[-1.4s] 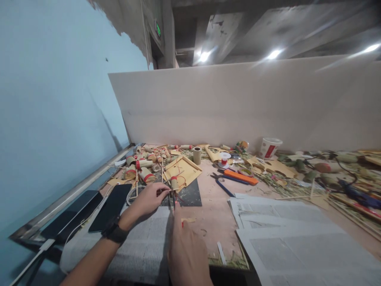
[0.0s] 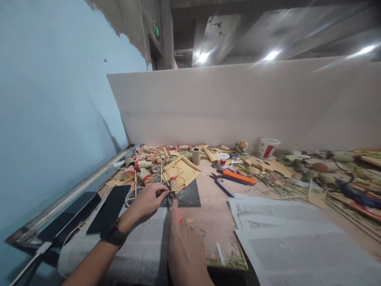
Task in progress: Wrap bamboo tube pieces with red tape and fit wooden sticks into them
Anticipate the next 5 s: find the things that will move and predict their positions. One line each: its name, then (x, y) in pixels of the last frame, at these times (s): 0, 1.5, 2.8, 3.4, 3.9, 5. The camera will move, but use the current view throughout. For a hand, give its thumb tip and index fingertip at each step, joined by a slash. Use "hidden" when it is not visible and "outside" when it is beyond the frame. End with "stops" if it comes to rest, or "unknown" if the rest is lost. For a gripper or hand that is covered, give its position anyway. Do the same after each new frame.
red utility knife: (176, 208) (215, 215) (215, 217) (216, 218) (214, 215) (215, 214)
long thin wooden stick: (161, 194) (176, 207) stops
left hand: (168, 191)/(170, 195) (208, 205)/(207, 213) (207, 206)/(206, 213) stops
right hand: (185, 231)/(175, 204) (231, 246)/(215, 217) (227, 245)/(214, 213) (230, 245)/(215, 215) (231, 244)/(216, 217) (231, 243)/(216, 211)

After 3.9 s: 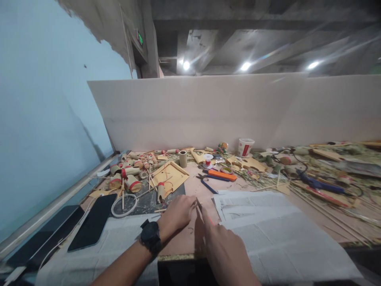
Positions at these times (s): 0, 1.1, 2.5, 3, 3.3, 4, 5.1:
right hand: (216, 236)/(202, 214) (216, 234)/(202, 207) (211, 231)/(201, 206) (211, 229)/(201, 208) (209, 228)/(201, 206) (215, 233)/(202, 208) (216, 232)/(204, 203)

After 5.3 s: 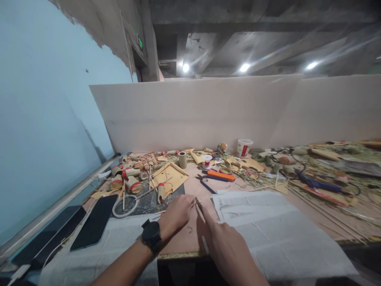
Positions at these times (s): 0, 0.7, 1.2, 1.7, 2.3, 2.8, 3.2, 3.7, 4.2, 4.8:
red utility knife: (200, 210) (199, 207) (200, 209) (200, 207) (198, 203) (196, 201) (198, 203) stops
left hand: (193, 202)/(193, 208) (194, 202)/(193, 208) (193, 201)/(192, 207) (192, 200)/(191, 206) (192, 200)/(192, 206) (191, 199)/(192, 204) (191, 199)/(190, 205) (185, 204)/(192, 204) stops
right hand: (215, 233)/(202, 204) (214, 229)/(201, 204) (215, 231)/(201, 204) (215, 229)/(201, 202) (214, 224)/(199, 200) (212, 221)/(198, 198) (212, 224)/(200, 204) (212, 227)/(201, 204) (214, 221)/(202, 201) (212, 219)/(201, 198)

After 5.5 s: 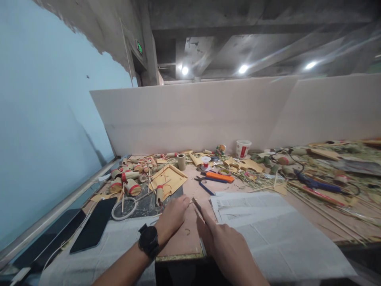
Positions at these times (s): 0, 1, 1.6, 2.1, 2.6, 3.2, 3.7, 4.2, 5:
red utility knife: (199, 210) (195, 204) (194, 202) (195, 203) (196, 206) (198, 207) stops

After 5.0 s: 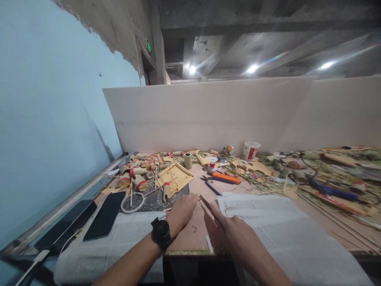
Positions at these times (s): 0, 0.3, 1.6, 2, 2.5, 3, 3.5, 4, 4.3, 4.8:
red utility knife: (206, 204) (204, 202) (211, 197) (209, 199) (214, 207) (216, 213) (216, 214) (215, 215) (214, 217) (214, 210)
long thin wooden stick: (169, 209) (169, 209) (176, 182) (170, 184) (170, 187) (171, 191) (170, 190) (168, 194) (166, 199) (158, 190)
left hand: (190, 203)/(196, 204) (190, 203)/(196, 204) (187, 180)/(185, 184) (188, 181)/(188, 184) (189, 185)/(188, 187) (190, 191)/(188, 193) (189, 192)/(186, 196) (189, 192)/(188, 198) (188, 194)/(188, 199) (179, 180)/(184, 182)
right hand: (223, 224)/(208, 201) (218, 220)/(205, 200) (198, 170)/(199, 183) (197, 175)/(197, 189) (193, 185)/(196, 193) (194, 193)/(198, 196) (193, 193)/(197, 197) (195, 193)/(198, 199) (194, 195)/(198, 201) (194, 188)/(192, 191)

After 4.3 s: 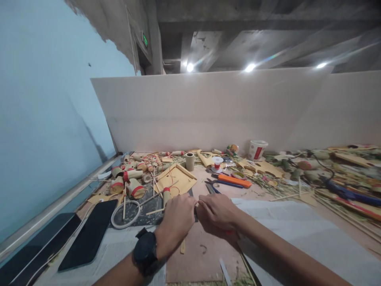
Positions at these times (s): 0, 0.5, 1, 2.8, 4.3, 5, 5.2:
red utility knife: (226, 232) (227, 224) (229, 225) (227, 221) stops
long thin wooden stick: (167, 209) (156, 199) (135, 213) (149, 222) (153, 232) (152, 226) (146, 234)
short wooden stick piece: hidden (198, 192) (200, 196) hidden (219, 166) (203, 180) (206, 178)
bamboo tube with red tape and string: (167, 195) (167, 195) (167, 195) (161, 190) (208, 196) (201, 197) (200, 195)
left hand: (192, 202)/(193, 208) (182, 186)/(187, 187) (163, 182)/(161, 186) (170, 185)/(167, 187) (205, 211)/(205, 194) (199, 209)/(199, 201) (198, 207)/(196, 205)
right hand: (200, 203)/(204, 210) (201, 195)/(197, 198) (199, 198)/(204, 207) unknown

